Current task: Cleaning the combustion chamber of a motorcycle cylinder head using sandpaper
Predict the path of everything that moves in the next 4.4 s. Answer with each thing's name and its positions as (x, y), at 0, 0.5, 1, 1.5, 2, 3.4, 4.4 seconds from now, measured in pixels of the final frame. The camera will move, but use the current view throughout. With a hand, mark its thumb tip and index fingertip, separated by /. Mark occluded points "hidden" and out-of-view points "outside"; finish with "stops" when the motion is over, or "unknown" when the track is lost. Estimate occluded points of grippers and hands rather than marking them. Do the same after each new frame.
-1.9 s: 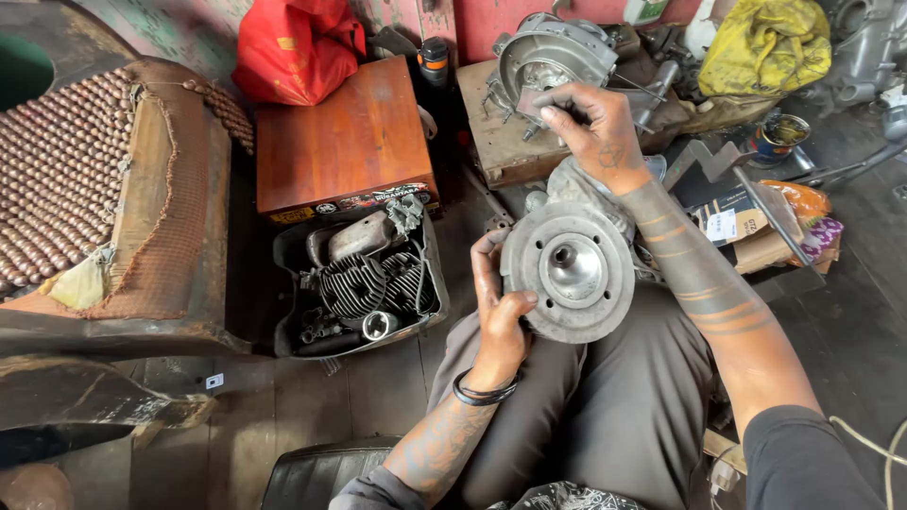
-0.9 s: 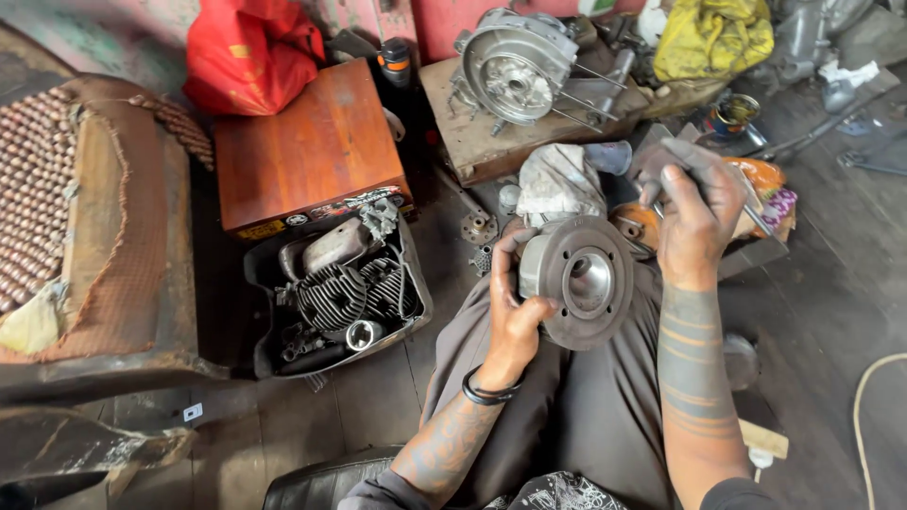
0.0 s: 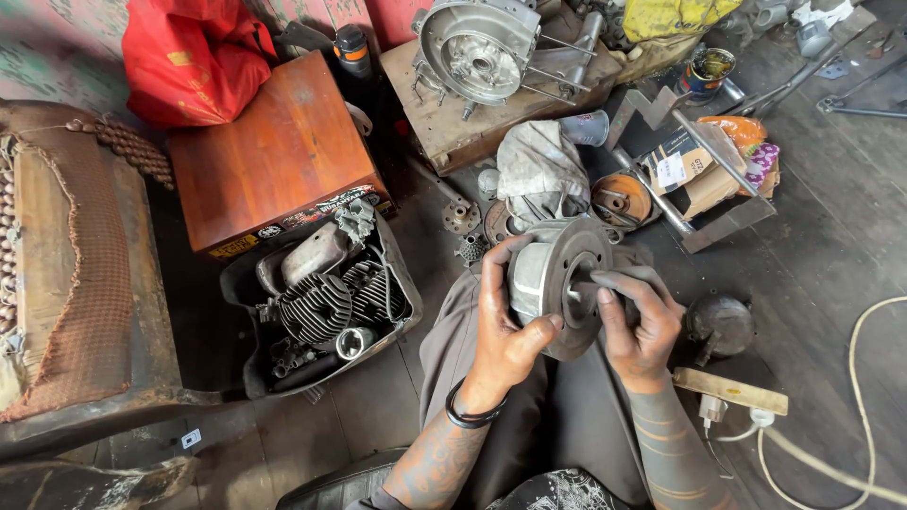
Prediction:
round finned metal cylinder head: (561, 288) (557, 284) (572, 281) (575, 281) (572, 283) (588, 283) (588, 283)
small folded piece of sandpaper: (587, 293) (586, 288) (592, 280) (608, 276) (597, 295) (603, 282) (599, 294)
left hand: (564, 327)/(533, 240) (549, 315)/(520, 235) (556, 320)/(524, 236) (548, 319)/(529, 235) (562, 324)/(526, 235) (600, 330)/(613, 294) (596, 340)/(602, 291)
right hand: (602, 283)/(594, 276) (597, 285)/(607, 290) (602, 300)/(590, 274) (616, 302)/(610, 270) (610, 311)/(591, 291) (609, 290)/(614, 270) (599, 313)/(610, 297)

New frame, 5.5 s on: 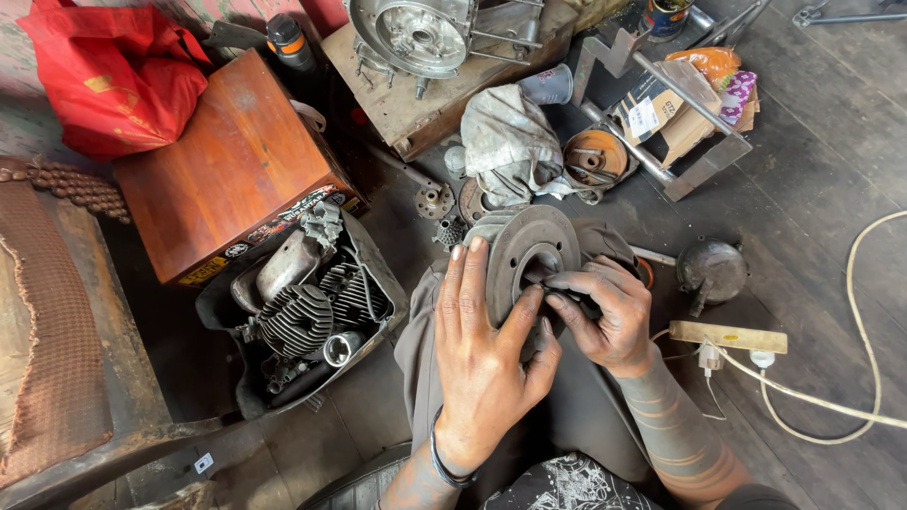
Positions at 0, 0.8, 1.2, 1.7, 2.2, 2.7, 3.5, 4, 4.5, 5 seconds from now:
small folded piece of sandpaper: (548, 285) (534, 282) (539, 269) (539, 276) (534, 274) (532, 282) (538, 269) (540, 272) (532, 284) (529, 277)
left hand: (547, 326)/(539, 283) (522, 309)/(480, 239) stops
right hand: (550, 296)/(553, 286) (550, 293)/(542, 283) (552, 281)/(544, 272) (554, 283)/(546, 278) (549, 286)/(542, 279) (546, 293)/(541, 286) (562, 280)/(551, 270) (557, 283)/(550, 274) (548, 292)/(541, 284) (542, 296)/(531, 279)

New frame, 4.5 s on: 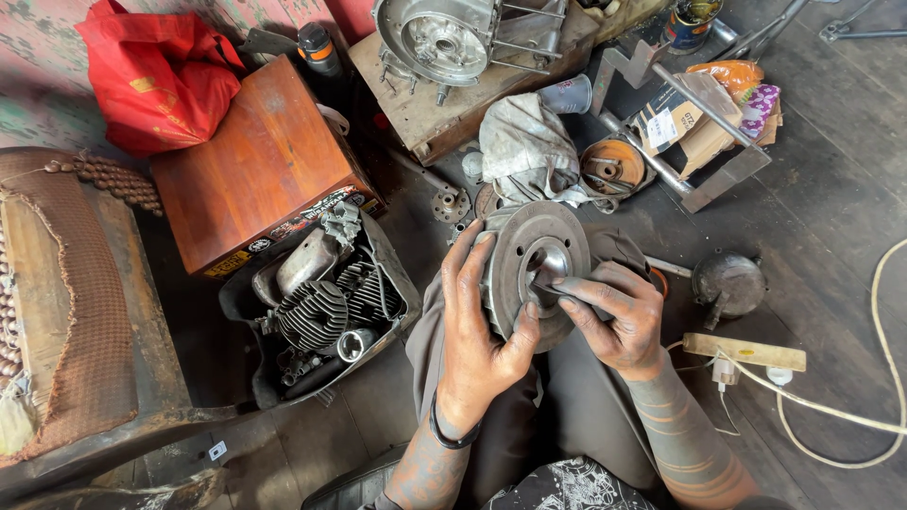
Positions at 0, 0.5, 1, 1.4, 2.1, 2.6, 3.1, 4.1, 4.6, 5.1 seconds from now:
round finned metal cylinder head: (537, 276) (534, 277) (535, 275) (534, 277) (534, 275) (538, 275) (556, 277) stops
small folded piece of sandpaper: (548, 285) (546, 278) (550, 266) (551, 268) (549, 266) (553, 267) (567, 270) (568, 272) (577, 269) (568, 272)
left hand: (533, 308)/(494, 237) (532, 305)/(493, 238) (535, 306)/(495, 235) (535, 308)/(495, 237) (536, 305)/(494, 234) (540, 308)/(498, 237) (554, 319)/(506, 243) stops
right hand: (564, 293)/(558, 285) (558, 296)/(548, 279) (563, 284)/(549, 269) (565, 283)/(553, 270) (562, 279)/(550, 271) (562, 284)/(559, 277) (572, 293)/(577, 280) (576, 291)/(581, 283) (580, 286)/(585, 280) (572, 290)/(576, 280)

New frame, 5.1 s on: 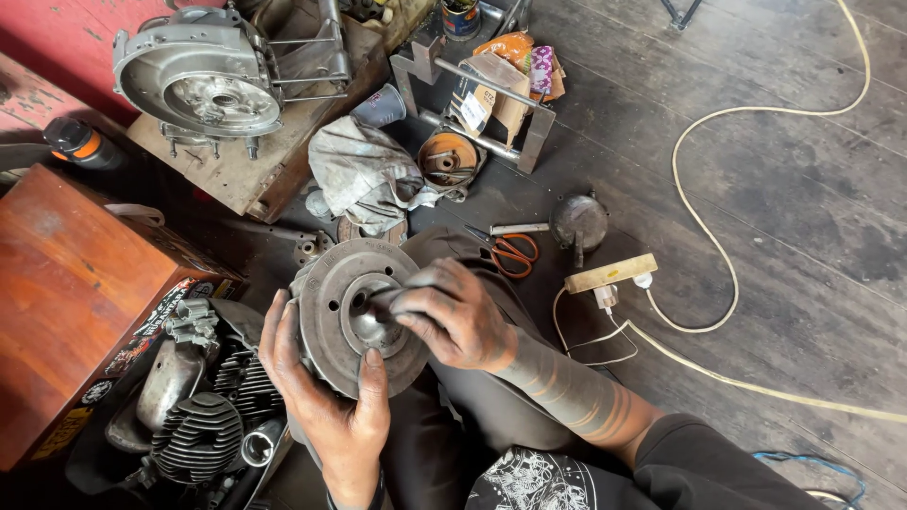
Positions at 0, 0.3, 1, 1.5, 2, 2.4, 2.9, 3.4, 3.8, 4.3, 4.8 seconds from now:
round finned metal cylinder head: (361, 315) (359, 317) (347, 326) (346, 330) (344, 330) (349, 324) (358, 319) (367, 325) (366, 325) (355, 324) (344, 328)

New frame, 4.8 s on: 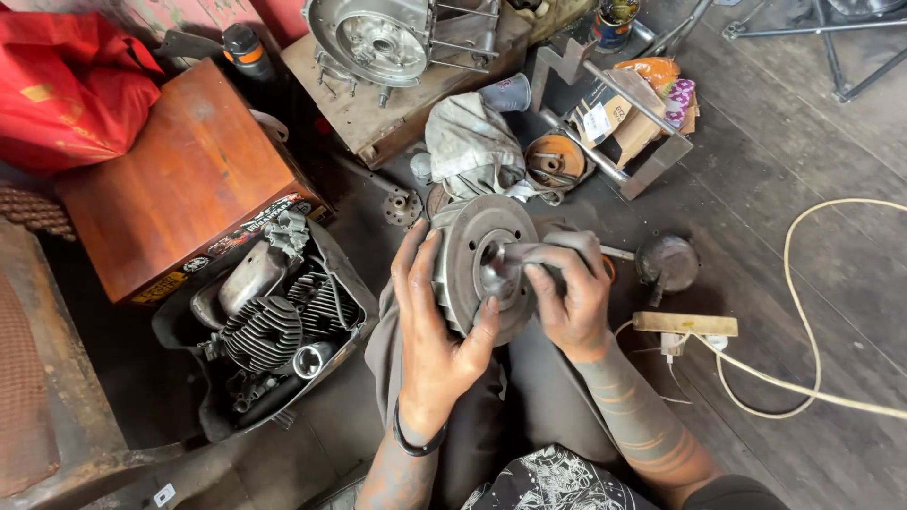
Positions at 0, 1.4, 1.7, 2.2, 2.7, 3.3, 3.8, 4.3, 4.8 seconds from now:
right hand: (526, 262)/(521, 253) (517, 267)/(515, 263) (527, 260)/(521, 255) (528, 257)/(520, 254) (528, 257)/(520, 255) (516, 278)/(519, 272) (519, 282)/(523, 282) (518, 288)/(521, 283) (527, 282)/(531, 276)

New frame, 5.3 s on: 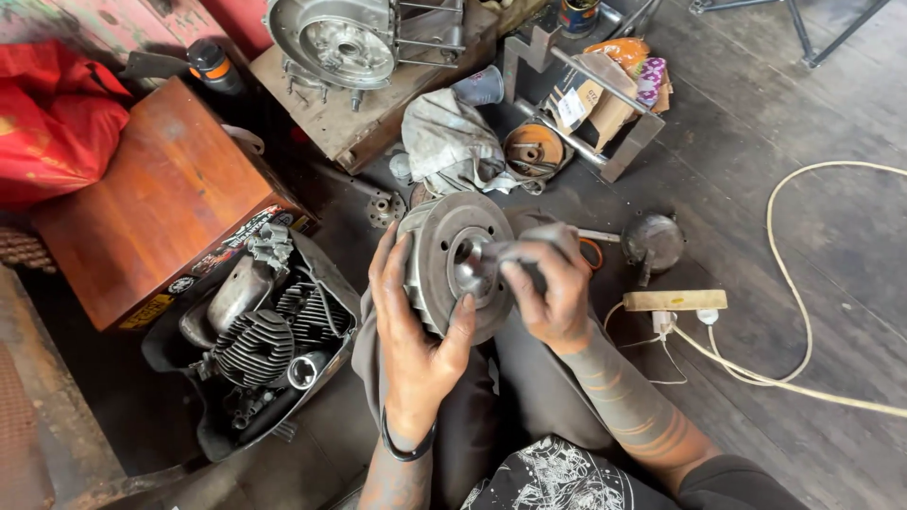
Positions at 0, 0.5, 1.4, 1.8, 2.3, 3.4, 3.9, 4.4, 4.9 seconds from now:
round finned metal cylinder head: (459, 266) (459, 269) (458, 269) (461, 266) (461, 266) (455, 283) (444, 327) (447, 401) (431, 448)
small folded piece of sandpaper: (493, 254) (495, 251) (480, 259) (479, 261) (481, 261) (479, 270) (479, 299) (523, 367) (510, 393)
left hand: (474, 305)/(409, 238) (476, 301)/(412, 240) (473, 300)/(414, 237) (476, 298)/(417, 234) (476, 295)/(413, 234) (469, 309)/(409, 244) (451, 361)/(378, 293) (448, 445)/(360, 372) (407, 509)/(328, 427)
right hand: (503, 267)/(498, 255) (512, 253)/(500, 249) (492, 264)/(488, 263) (492, 271)/(485, 269) (492, 272)/(489, 267) (488, 280)/(485, 275) (484, 309)/(487, 295) (529, 384)/(530, 370) (529, 410)/(525, 406)

